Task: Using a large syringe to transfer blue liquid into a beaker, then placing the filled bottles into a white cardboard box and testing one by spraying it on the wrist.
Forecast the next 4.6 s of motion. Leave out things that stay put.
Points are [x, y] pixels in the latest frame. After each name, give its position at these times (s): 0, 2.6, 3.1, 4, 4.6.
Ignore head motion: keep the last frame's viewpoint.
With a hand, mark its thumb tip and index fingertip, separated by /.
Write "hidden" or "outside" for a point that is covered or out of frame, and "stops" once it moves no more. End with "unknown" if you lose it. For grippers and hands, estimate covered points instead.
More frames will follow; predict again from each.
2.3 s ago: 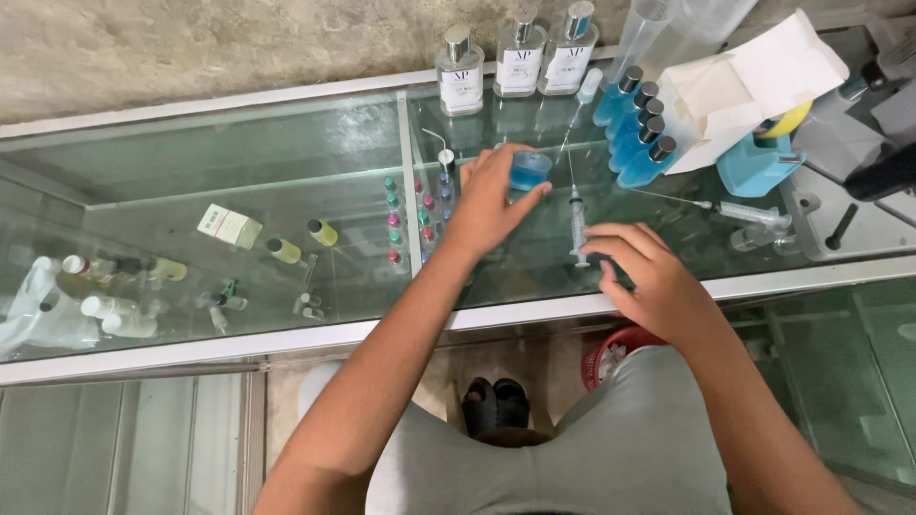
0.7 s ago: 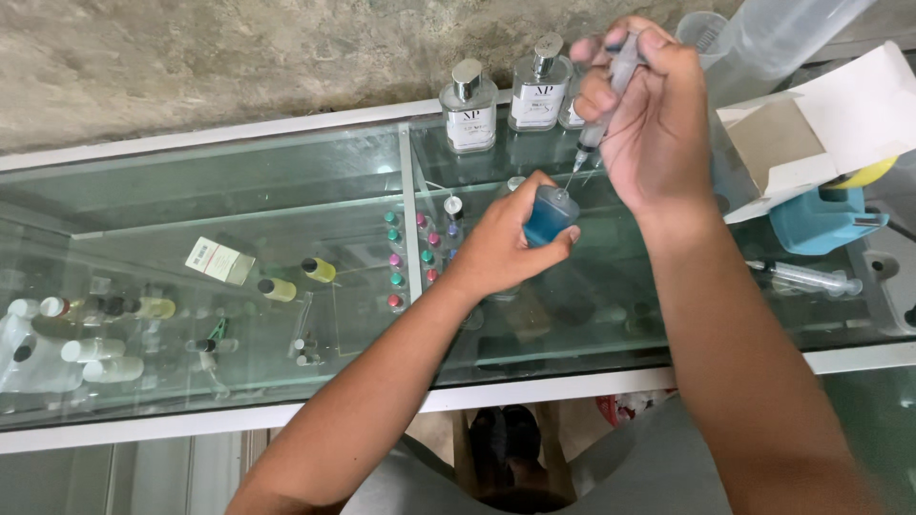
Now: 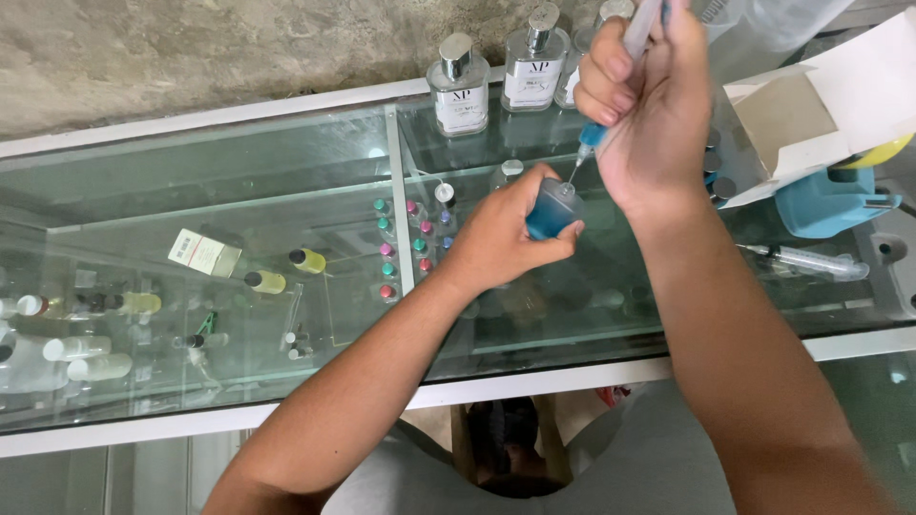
clear plastic syringe with long needle: [615, 83] [643, 122] [664, 126] [691, 100] [695, 102]
right hand: [669, 1]/[635, 72] [752, 10]/[725, 68] [777, 22]/[767, 76] outside/[814, 24] [813, 3]/[801, 53]

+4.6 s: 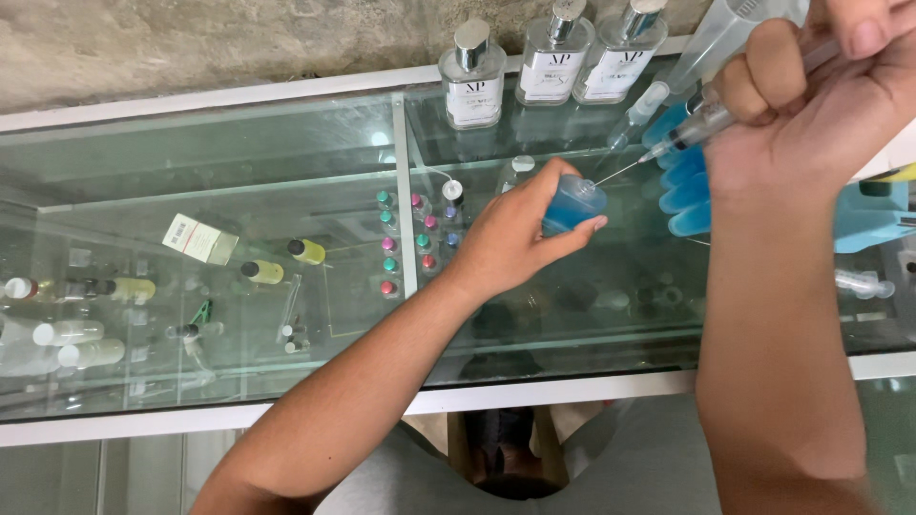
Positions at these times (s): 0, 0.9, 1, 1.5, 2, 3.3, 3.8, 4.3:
clear plastic syringe with long needle: [730, 109] [654, 87] [658, 89] [675, 92] [694, 107] [697, 114] [694, 121] [720, 112]
small open bottle of blue liquid: [572, 205] [578, 212] [578, 215] [579, 220] [579, 220] [577, 217] [577, 217] [573, 224]
left hand: [600, 226]/[573, 198] [605, 234]/[578, 207] [606, 234]/[578, 207] [607, 241]/[581, 211] [608, 243]/[582, 211] [606, 243]/[580, 214] [608, 244]/[584, 213] [602, 243]/[573, 220]
right hand: [875, 5]/[853, 60] [697, 18]/[708, 47] [707, 10]/[715, 47] outside/[716, 44] outside/[744, 77] [882, 2]/[792, 46] [860, 19]/[796, 83] [773, 18]/[734, 78]

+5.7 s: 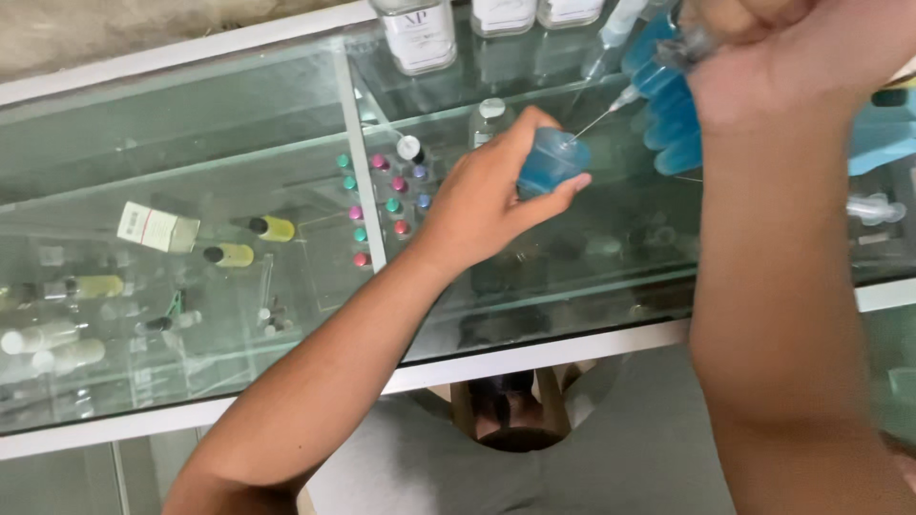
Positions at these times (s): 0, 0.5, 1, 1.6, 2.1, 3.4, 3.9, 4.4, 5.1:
clear plastic syringe with long needle: hidden hidden hidden [773, 177] [762, 228] [635, 297] [585, 268] [580, 232] [617, 317]
small open bottle of blue liquid: [552, 160] [546, 157] [538, 142] [550, 162] [545, 178] stops
left hand: [583, 186]/[553, 155] [576, 181]/[546, 150] [567, 165]/[543, 122] [581, 185]/[557, 144] [587, 202]/[539, 171] [614, 225]/[644, 251] [560, 201]/[605, 241] [574, 201]/[626, 239] [555, 247]/[598, 293]

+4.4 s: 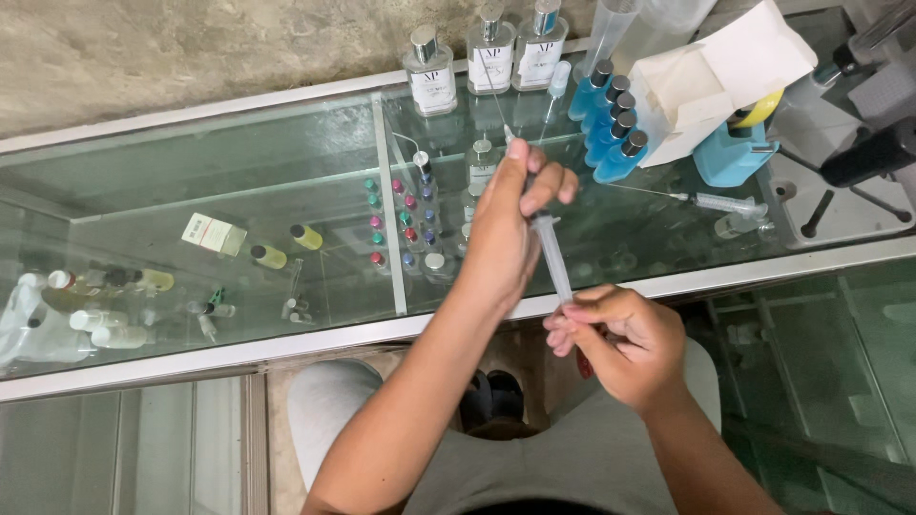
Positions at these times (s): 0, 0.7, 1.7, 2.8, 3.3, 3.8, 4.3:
clear plastic syringe with long needle: [531, 189] [556, 243] [570, 268] [594, 220] [624, 211] [839, 59] [606, 27]
left hand: [524, 164]/[556, 189] [512, 184]/[539, 215] [574, 248]/[595, 250] [504, 247]/[475, 180] [528, 203]/[519, 172] [528, 195]/[522, 175] [527, 191]/[516, 171]
right hand: [577, 306]/[575, 306] [573, 321]/[576, 317] [580, 308]/[589, 298] [594, 236]/[610, 226] [629, 218]/[640, 199] [885, 56]/[878, 45] outside

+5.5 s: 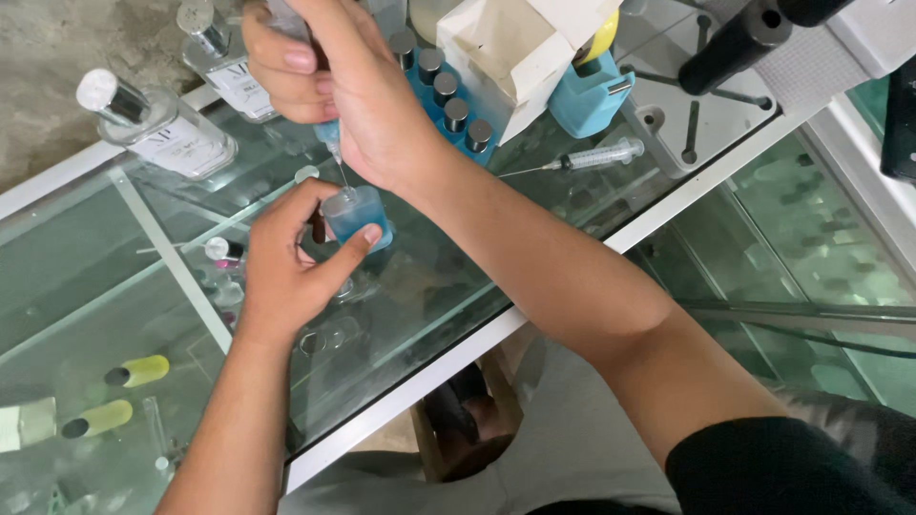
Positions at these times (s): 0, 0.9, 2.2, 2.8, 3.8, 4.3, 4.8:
clear plastic syringe with long needle: [308, 79] [324, 110] [328, 106] [326, 107] [311, 117] [333, 114] [356, 104]
small open bottle of blue liquid: [356, 219] [336, 239] [340, 240] [341, 241] stops
left hand: [376, 228]/[352, 225] [371, 243]/[339, 237] [374, 245]/[345, 238] stops
right hand: outside/[312, 80] [292, 11]/[346, 57] outside/[335, 30] outside/[327, 13] outside/[346, 8] outside outside

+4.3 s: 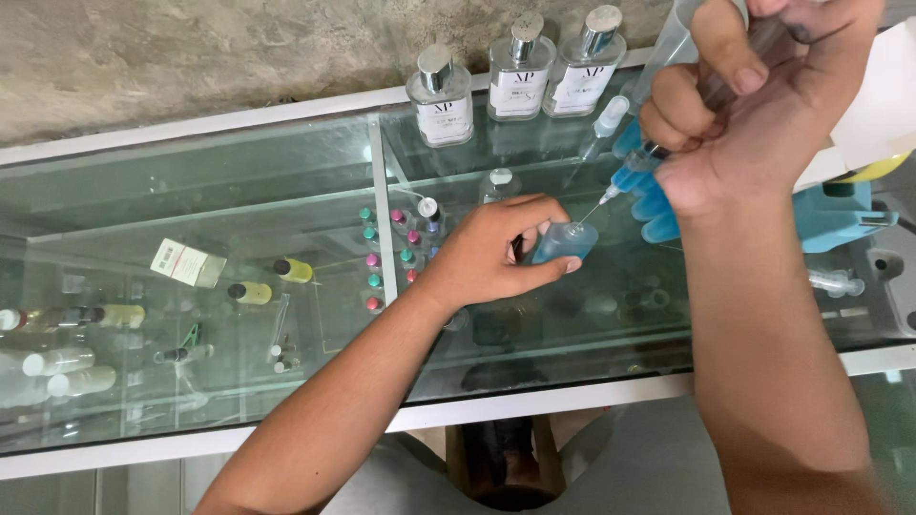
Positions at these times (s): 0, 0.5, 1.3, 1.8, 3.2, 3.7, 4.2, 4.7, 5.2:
clear plastic syringe with long needle: [658, 146] [658, 142] [598, 108] [606, 113] hidden hidden [608, 140] stops
small open bottle of blue liquid: [564, 246] [565, 245] [558, 228] [554, 230] [550, 237] stops
left hand: [575, 264]/[557, 244] [575, 264]/[558, 247] [571, 248]/[558, 227] [557, 255]/[549, 225] [558, 264]/[544, 230] [565, 271]/[551, 236] stops
right hand: [781, 12]/[754, 47] [760, 11]/[756, 70] [630, 32]/[614, 45] [652, 40]/[621, 48] unknown

